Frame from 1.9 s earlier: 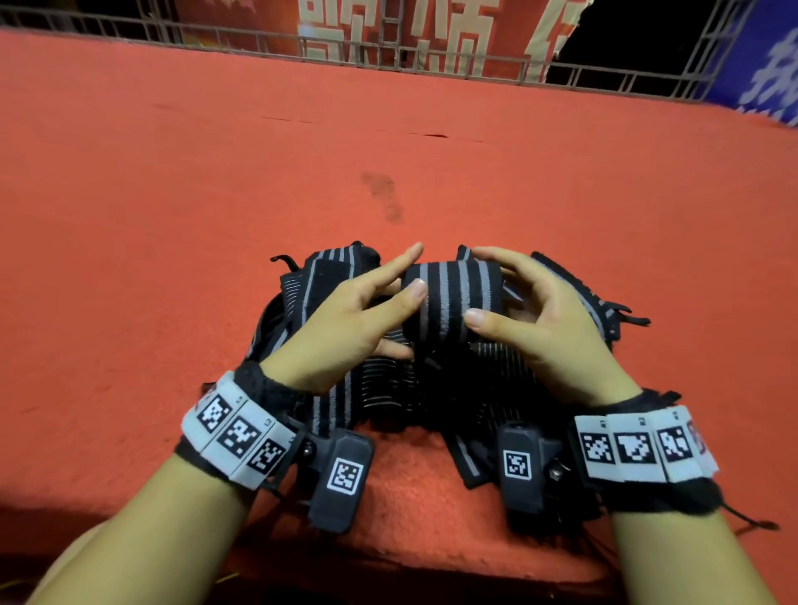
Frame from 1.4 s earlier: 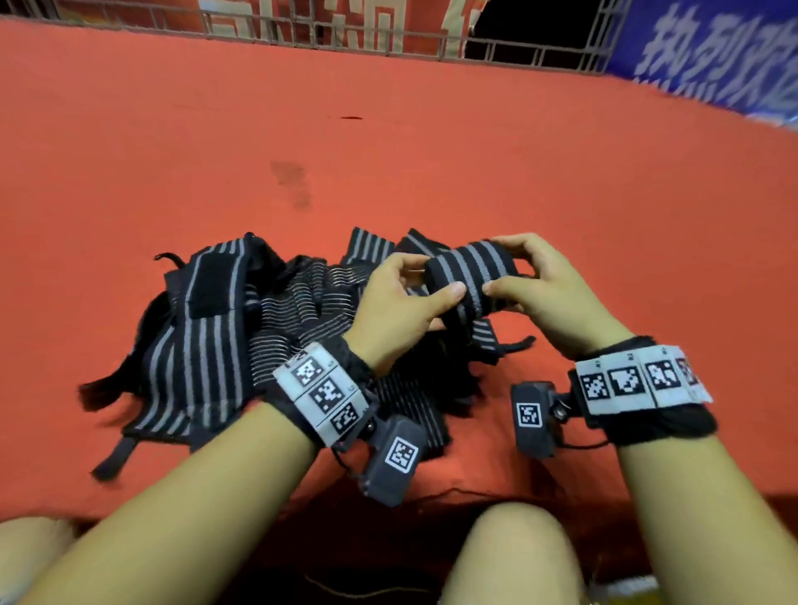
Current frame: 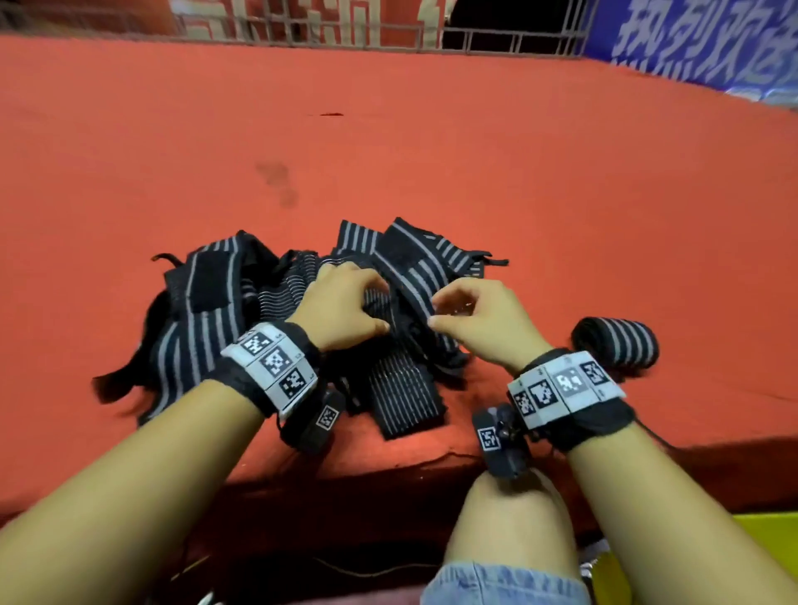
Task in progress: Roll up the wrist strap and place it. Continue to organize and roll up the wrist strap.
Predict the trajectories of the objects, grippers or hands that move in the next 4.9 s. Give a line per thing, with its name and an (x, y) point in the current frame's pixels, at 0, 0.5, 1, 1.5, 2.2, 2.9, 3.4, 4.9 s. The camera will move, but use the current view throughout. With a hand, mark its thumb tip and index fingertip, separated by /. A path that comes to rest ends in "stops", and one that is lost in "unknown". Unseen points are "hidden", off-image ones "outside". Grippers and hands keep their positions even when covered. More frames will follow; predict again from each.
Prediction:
black wrist strap with thin white stripes: (397, 368) (310, 343) (262, 311) (362, 302) (408, 347) (363, 355) (339, 343) (291, 339)
left hand: (390, 328)/(384, 291) (300, 326)/(293, 321) (280, 336)/(274, 278) (320, 373)/(321, 351) (353, 346)/(355, 316) (284, 296)/(277, 296) (271, 297)/(249, 245) (293, 309)/(283, 283)
right hand: (429, 322)/(432, 308) (347, 347)/(357, 311) (302, 280)/(295, 278) (432, 239)/(429, 240) (441, 271)/(438, 269) (382, 318)/(381, 320) (378, 285)/(372, 286) (314, 299)/(309, 268)

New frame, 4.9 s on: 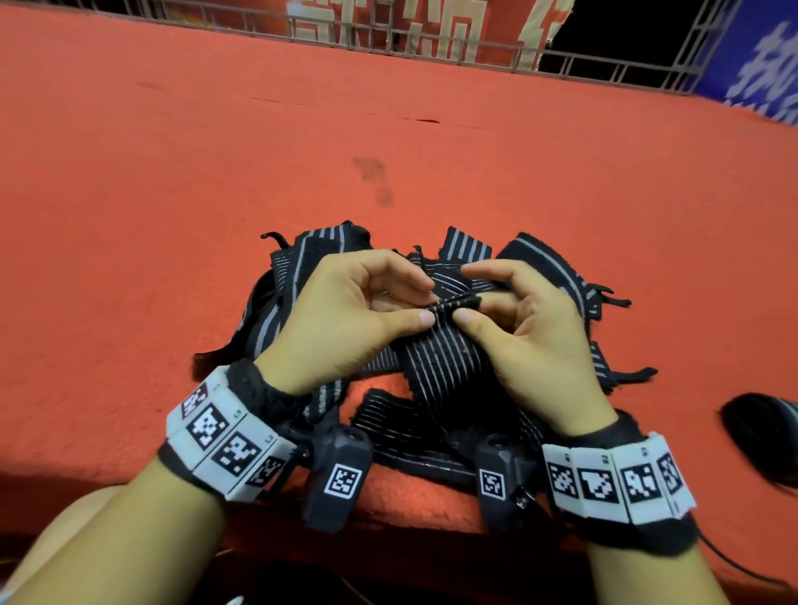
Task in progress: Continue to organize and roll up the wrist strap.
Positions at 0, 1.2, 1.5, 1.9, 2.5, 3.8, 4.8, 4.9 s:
black wrist strap with thin white stripes: (446, 362) (428, 171) (453, 111) (457, 115) (441, 224) (405, 318) stops
left hand: (430, 320)/(429, 288) (414, 171)/(424, 172) (427, 185)/(438, 161) (409, 260)/(415, 257) (413, 244)/(385, 193) (400, 293)/(405, 273) (394, 265)/(405, 286) (393, 279)/(399, 281)
right hand: (452, 313)/(459, 275) (498, 22)/outside outside outside (465, 207)/(464, 186) (423, 297)/(423, 279) (426, 308)/(425, 281) (423, 315)/(420, 292)

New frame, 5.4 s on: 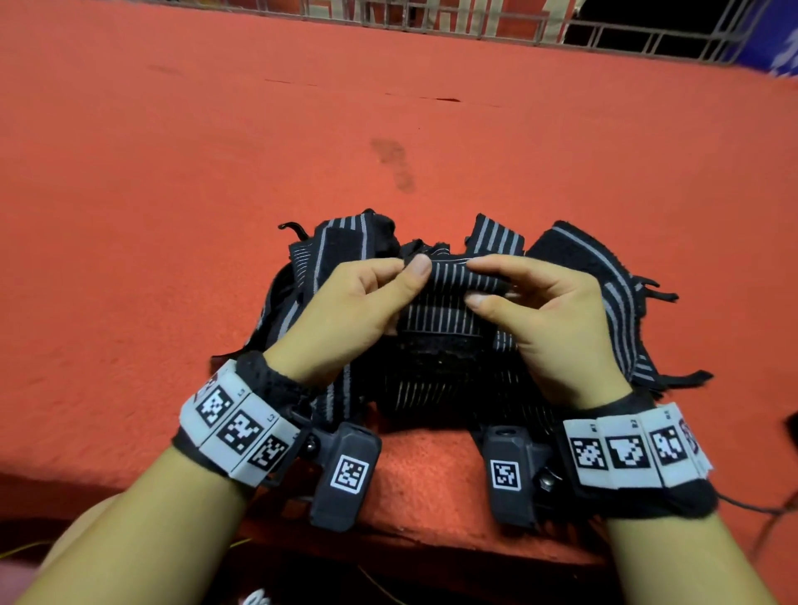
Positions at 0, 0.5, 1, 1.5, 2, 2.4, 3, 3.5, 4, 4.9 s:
black wrist strap with thin white stripes: (441, 306) (435, 300) (439, 307) (436, 299) (445, 287) (442, 298) (455, 289) (437, 292) (448, 299) (509, 250)
left hand: (429, 256)/(443, 289) (418, 289)/(431, 262) (413, 272)/(427, 261) (410, 280)/(397, 230) (424, 303)/(430, 268) (421, 243)/(436, 253) (429, 277)/(440, 258) (407, 270)/(419, 243) (419, 256)/(436, 262) (498, 310)/(494, 265)
right hand: (467, 302)/(471, 267) (459, 299)/(458, 268) (461, 311)/(459, 265) (453, 289)/(453, 251) (468, 280)/(470, 238) (473, 302)/(470, 264) (482, 280)/(498, 242) (473, 281)/(476, 240) (472, 309)/(468, 264) (518, 262)/(546, 242)

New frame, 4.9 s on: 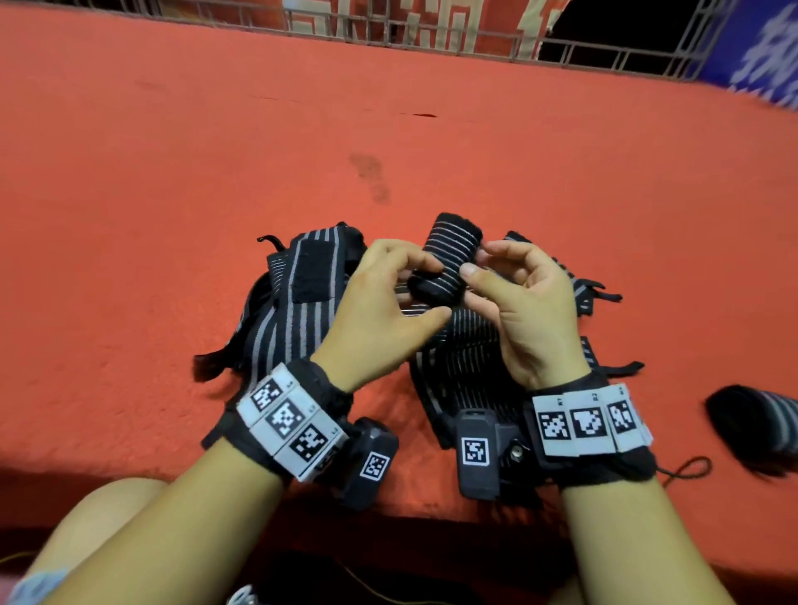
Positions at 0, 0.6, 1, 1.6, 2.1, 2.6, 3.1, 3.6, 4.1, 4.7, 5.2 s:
black wrist strap with thin white stripes: (445, 258) (668, 290) (675, 323) (671, 335) (668, 345) stops
black wrist strap with thin white stripes: hidden (423, 306) (423, 306) (423, 306) (430, 322) (424, 314) (419, 307) (397, 301) (460, 339) (441, 293) (460, 294)
left hand: (444, 309)/(438, 271) (646, 353)/(649, 297) (655, 371)/(667, 348) (586, 331)/(609, 301) (413, 325)/(406, 310) (355, 268)/(350, 278) (307, 255)/(313, 261) (211, 232)/(217, 219) (447, 342)/(443, 317) (348, 224)/(341, 224) (332, 301)/(341, 277)
right hand: (459, 268)/(483, 251) (644, 318)/(660, 286) (666, 344)/(675, 331) (620, 314)/(636, 296) (436, 344)/(456, 303) (446, 349)/(473, 303) (483, 308)/(488, 278) (511, 297)/(514, 291) (518, 336)/(498, 333) (531, 327)/(515, 315) (482, 242)/(486, 240)

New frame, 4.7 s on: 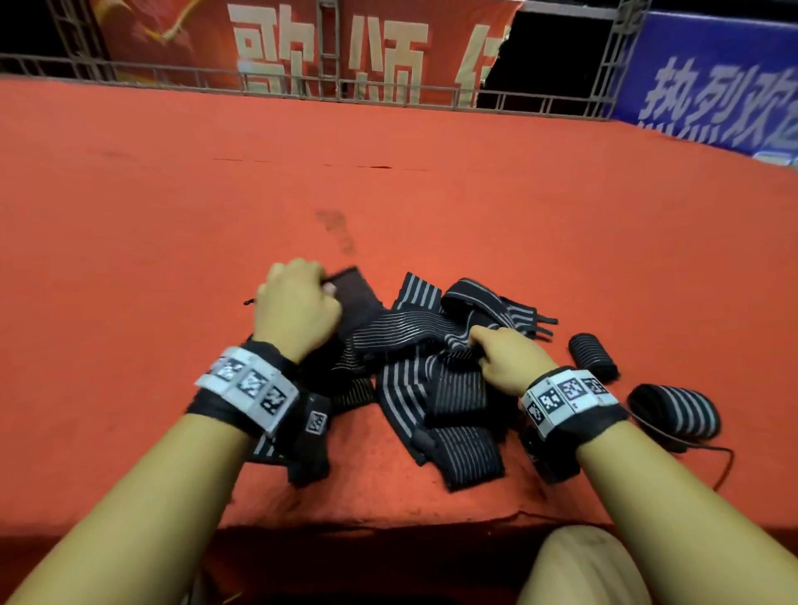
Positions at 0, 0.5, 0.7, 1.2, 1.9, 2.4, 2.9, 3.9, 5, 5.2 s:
black wrist strap with thin white stripes: (409, 333) (424, 335) (406, 309) (384, 344) (345, 311) (399, 330) (415, 302) (385, 343) (380, 353) (383, 360)
left hand: (329, 288)/(322, 288) (320, 351)/(327, 332) (385, 355)/(403, 343) (382, 310)/(368, 345) (321, 262)/(337, 275) (310, 329)/(317, 304) (354, 333)/(363, 316) (375, 307)/(376, 323) (380, 301)/(390, 288) (403, 310)/(396, 289)
right hand: (484, 355)/(471, 346) (435, 295)/(437, 295) (431, 253)/(433, 252) (399, 343)/(416, 310) (363, 339)/(365, 321) (437, 293)/(455, 280) (438, 287)/(444, 239) (409, 359)/(389, 313) (417, 306)/(410, 304) (415, 318)/(408, 313)

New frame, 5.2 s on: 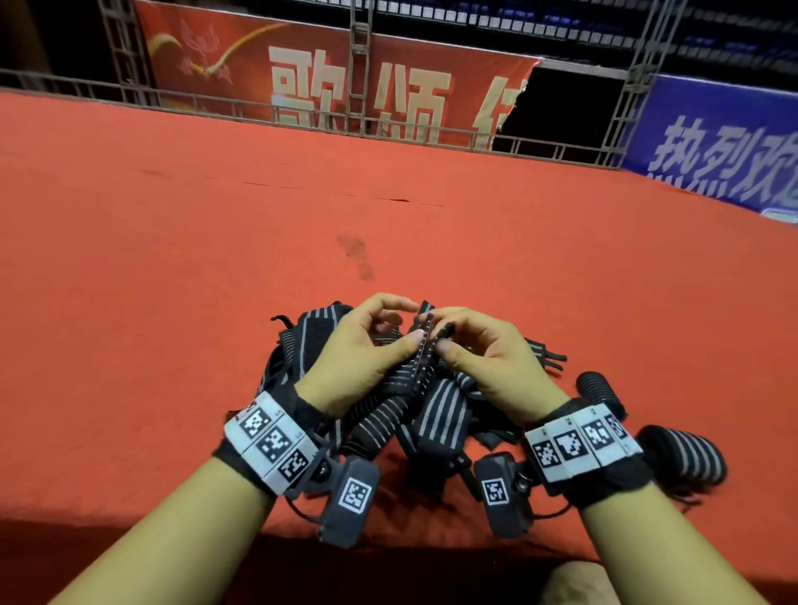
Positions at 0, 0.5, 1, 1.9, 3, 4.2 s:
black wrist strap with thin white stripes: (401, 380) (399, 381) (397, 383) (401, 386) (436, 264) (438, 252)
left hand: (427, 334)/(421, 314) (406, 350)/(415, 325) (389, 349)/(397, 324) (398, 355)/(409, 323) (407, 316)/(401, 333) (348, 317)/(362, 307)
right hand: (437, 343)/(431, 337) (436, 337)/(433, 331) (435, 340)/(433, 338) (416, 353)/(425, 319) (466, 227)/(459, 213) (512, 158)/(500, 147)

